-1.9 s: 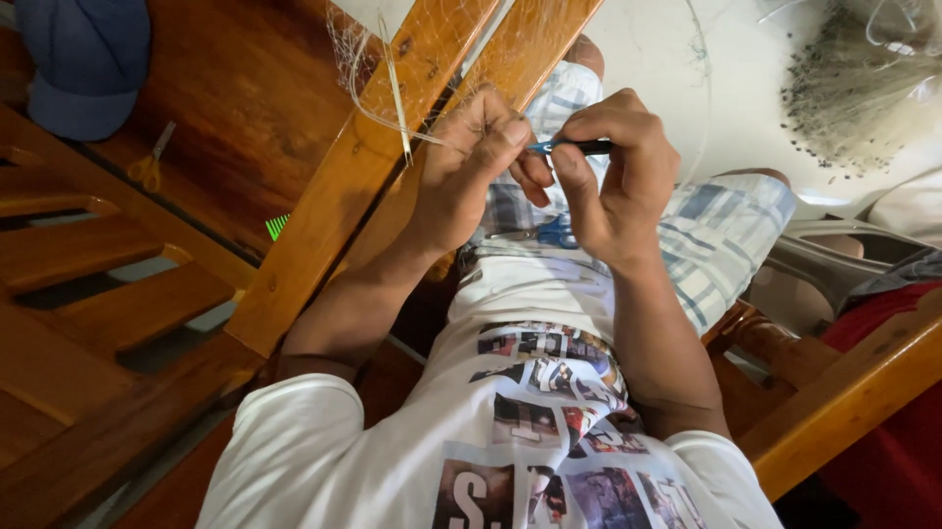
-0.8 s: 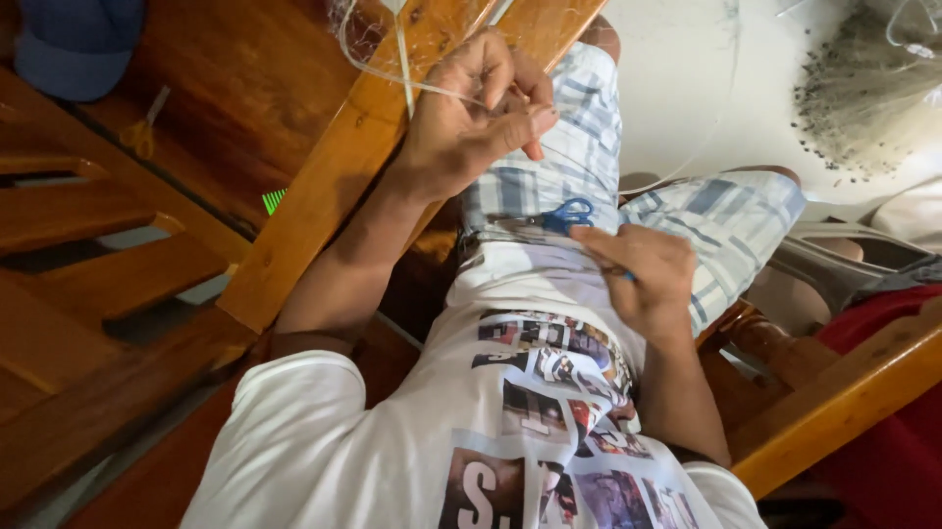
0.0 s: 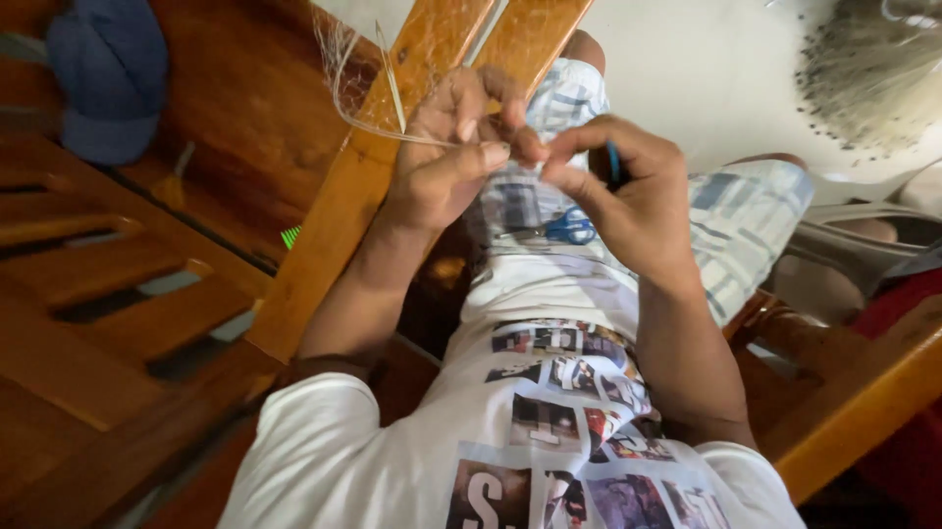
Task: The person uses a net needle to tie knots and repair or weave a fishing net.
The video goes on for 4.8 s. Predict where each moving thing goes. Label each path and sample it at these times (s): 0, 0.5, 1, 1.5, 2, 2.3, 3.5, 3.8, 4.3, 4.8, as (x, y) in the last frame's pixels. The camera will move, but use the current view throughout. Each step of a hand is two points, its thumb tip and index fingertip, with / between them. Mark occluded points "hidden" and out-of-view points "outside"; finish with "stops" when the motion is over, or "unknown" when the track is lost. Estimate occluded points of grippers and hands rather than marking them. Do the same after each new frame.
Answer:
blue net needle: (612, 162) (622, 141) (654, 142) (623, 161) (620, 156) (620, 160) (616, 165) (624, 163) (631, 164) (650, 164)
clear nylon fishing net with edge cord: (380, 81) (398, 60) (420, 55) (438, 55) (427, 55) (420, 47) (472, 49) (467, 48) (483, 49) (473, 49)
left hand: (497, 155)/(466, 132) (511, 141)/(480, 118) (515, 148)/(478, 120) (518, 160)/(487, 124) (539, 144)/(509, 94) (531, 150)/(529, 99) (530, 164)/(521, 147) (528, 167)/(530, 123) (531, 170)/(537, 156) (549, 168)/(531, 157)
right hand: (540, 188)/(552, 152) (559, 157)/(566, 149) (579, 166)/(602, 122) (571, 178)/(571, 149) (575, 163)/(570, 157) (576, 165)/(571, 160) (571, 184)/(581, 172) (577, 183)/(588, 174) (582, 179)/(600, 172) (600, 180)/(615, 171)

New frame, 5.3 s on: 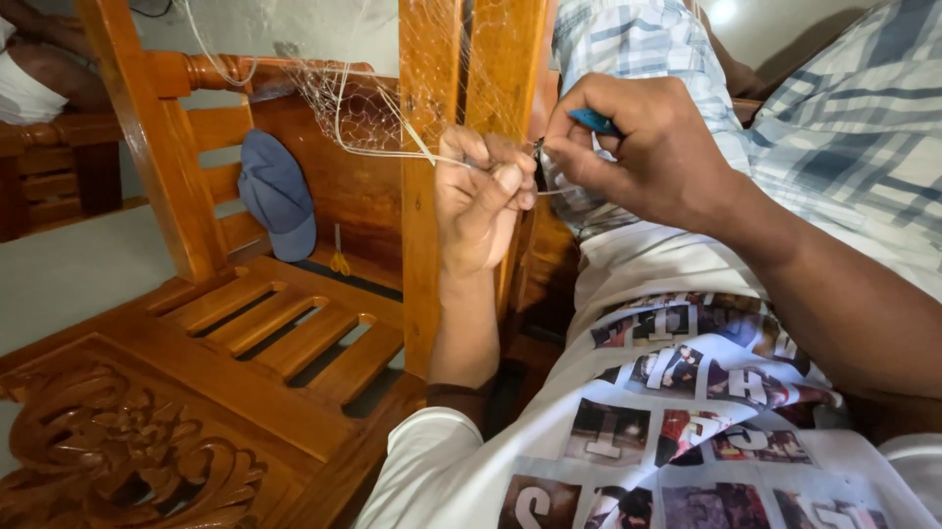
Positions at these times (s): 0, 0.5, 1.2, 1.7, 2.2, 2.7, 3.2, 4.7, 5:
blue net needle: (592, 122) (584, 127) (670, 76) (796, 92) (595, 131) (565, 155) (565, 152) hidden (714, 141)
clear nylon fishing net with edge cord: (383, 106) (381, 108) (380, 114) (377, 123) (386, 128) (391, 128) (395, 126) (382, 130) (373, 136)
left hand: (512, 177)/(482, 153) (507, 176)/(507, 165) (483, 185)/(495, 190) (475, 174)/(492, 188) (481, 185)/(499, 186) (481, 189)/(499, 193) (477, 198)/(485, 193) (487, 186)/(485, 193) (466, 192)/(477, 195)
right hand: (552, 153)/(561, 144) (550, 158)/(553, 146) (598, 95)/(607, 82) (675, 78)/(701, 45) (533, 146)/(546, 141) (514, 171)/(525, 167) (517, 175)/(526, 173) (711, 182)/(712, 192) (658, 140)/(665, 104)

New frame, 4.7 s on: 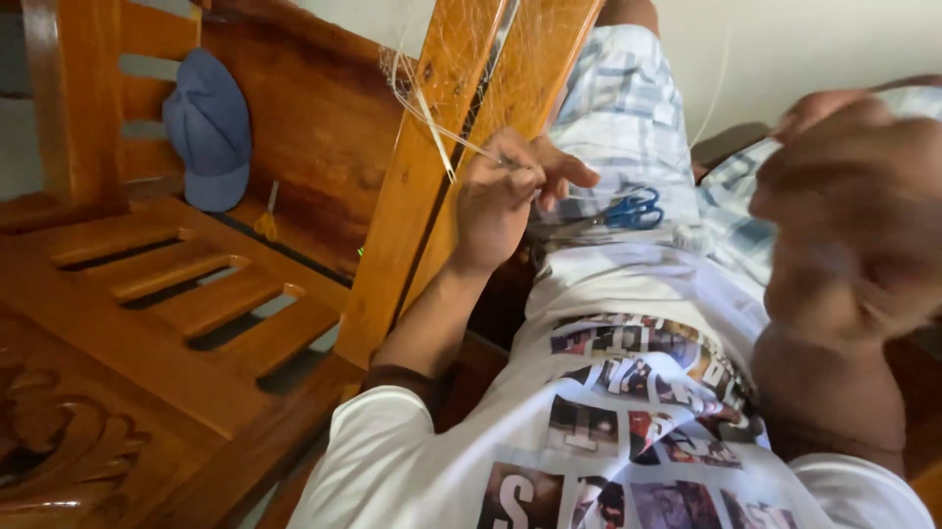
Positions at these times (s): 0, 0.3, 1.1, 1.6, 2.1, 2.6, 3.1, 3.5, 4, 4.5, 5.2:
blue net needle: hidden (751, 187) (876, 99) (685, 294) (849, 150) (861, 154) (863, 224) (836, 222) (657, 349) (516, 165) (613, 174)
clear nylon fishing net with edge cord: (442, 85) (435, 88) (445, 77) (448, 69) (430, 82) (431, 83) (430, 103) (423, 107) (422, 104) (381, 123) (389, 121)
left hand: (536, 174)/(525, 182) (516, 175)/(524, 181) (510, 166)/(519, 174) (529, 174)/(546, 92) (487, 186)/(499, 184) (473, 189)/(484, 185) (482, 212)/(494, 220) (471, 220)/(472, 219) (547, 239)/(488, 211) (534, 283)/(472, 222) (518, 199)/(496, 221)
right hand: (764, 220)/(762, 229) (701, 174)/(716, 143) (755, 135)/(726, 85) (622, 341)/(583, 253) (778, 168)/(763, 159) (792, 166)/(777, 160) (802, 247)/(781, 234) (772, 248)/(746, 225) (643, 432)/(585, 319) (518, 159)/(518, 160) (526, 266)/(524, 229)

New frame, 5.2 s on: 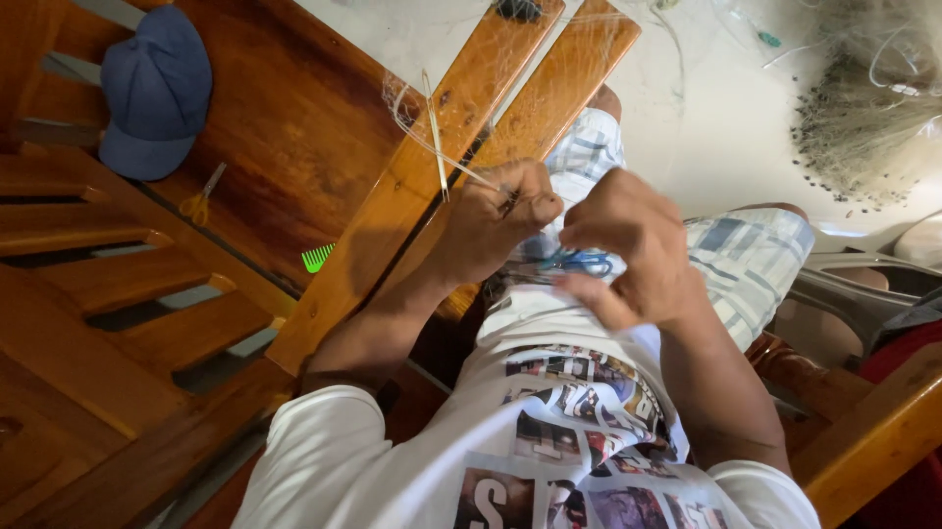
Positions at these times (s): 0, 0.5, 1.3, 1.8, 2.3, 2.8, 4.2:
blue net needle: (674, 204) (764, 227) (780, 176) (780, 165) (789, 123) (809, 132) (759, 236)
clear nylon fishing net with edge cord: (449, 106) (444, 107) (462, 95) (480, 89) (476, 87) (479, 89) (520, 59)
left hand: (558, 211)/(523, 229) (550, 207)/(550, 228) (540, 169)/(547, 189) (520, 154)/(527, 170) (517, 158)/(527, 174) (523, 166)/(534, 179) (574, 124)/(571, 78)
right hand: (560, 274)/(561, 240) outside/(906, 263) (700, 143)/(715, 142) (701, 127)/(718, 127) (706, 80)/(721, 79) (733, 78)/(746, 84) (682, 229)/(687, 213)

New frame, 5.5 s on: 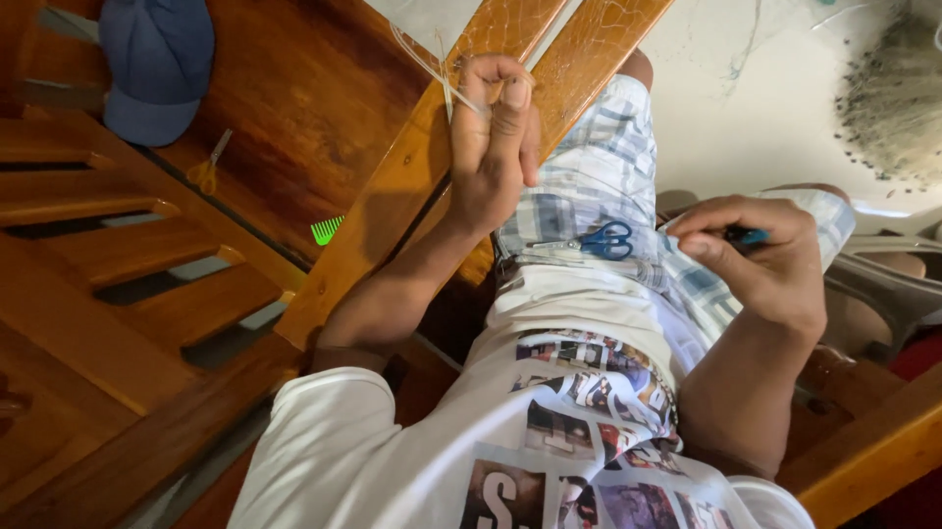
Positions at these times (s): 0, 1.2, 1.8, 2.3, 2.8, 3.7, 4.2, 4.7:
blue net needle: (746, 237) (731, 333) (661, 266) (597, 205) (818, 307) (821, 159) (809, 217) (751, 141)
clear nylon fishing net with edge cord: (453, 51) (512, 60) (492, 90) (511, 88) (537, 71) (525, 65) (552, 51) (573, 62)
left hand: (516, 92)/(529, 82) (593, 151)/(589, 172) (569, 271)/(545, 202) (545, 208)/(571, 212) (617, 241)/(606, 207) (607, 215)/(575, 194) (613, 172)/(578, 186) (590, 147)/(596, 195)
right hand: (683, 250)/(681, 232) (658, 328)/(637, 310) (643, 270)/(630, 271) (623, 203)/(626, 190) (913, 261)/(923, 271) (743, 126)/(770, 130) (726, 167)/(751, 174) (697, 123)/(679, 103)

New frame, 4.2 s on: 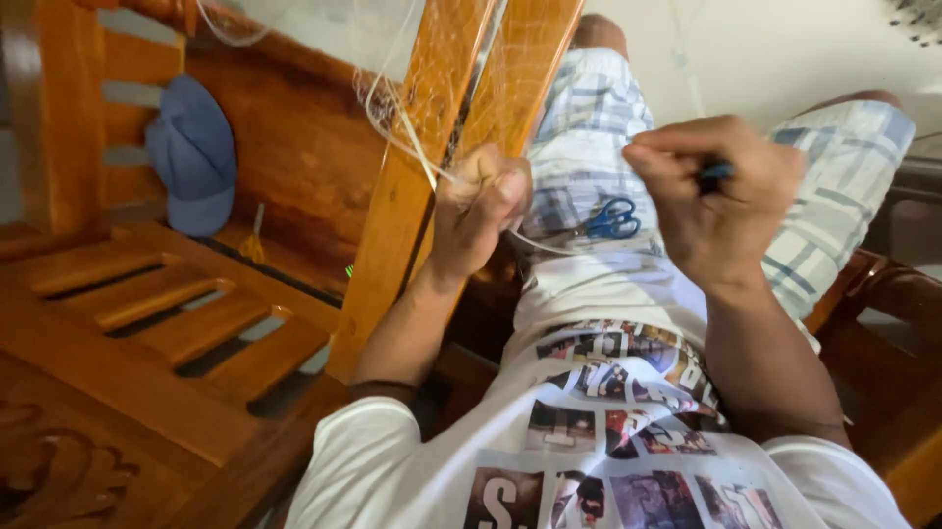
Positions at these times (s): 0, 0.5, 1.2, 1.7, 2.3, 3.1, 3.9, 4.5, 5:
blue net needle: (714, 173) (633, 119) (640, 130) (658, 123) (674, 111) (666, 128) (668, 114) (646, 85) (635, 100)
clear nylon fishing net with edge cord: (424, 100) (447, 102) (406, 114) (410, 126) (413, 112) (420, 108) (418, 109) (423, 98) (423, 97)
left hand: (512, 183)/(493, 201) (488, 166)/(514, 204) (454, 154)/(510, 183) (468, 158)/(528, 184) (472, 171)/(505, 147) (453, 164)/(489, 128) (462, 162)/(497, 123) (455, 158)/(491, 121) (449, 156)/(487, 125)
right hand: (622, 148)/(647, 148) (570, 119)/(556, 104) (574, 130)/(571, 125) (590, 124)/(588, 118) (608, 120)/(606, 113) (600, 137)/(598, 130) (596, 123)/(598, 116) (564, 99)/(571, 93) (553, 117)/(563, 107)

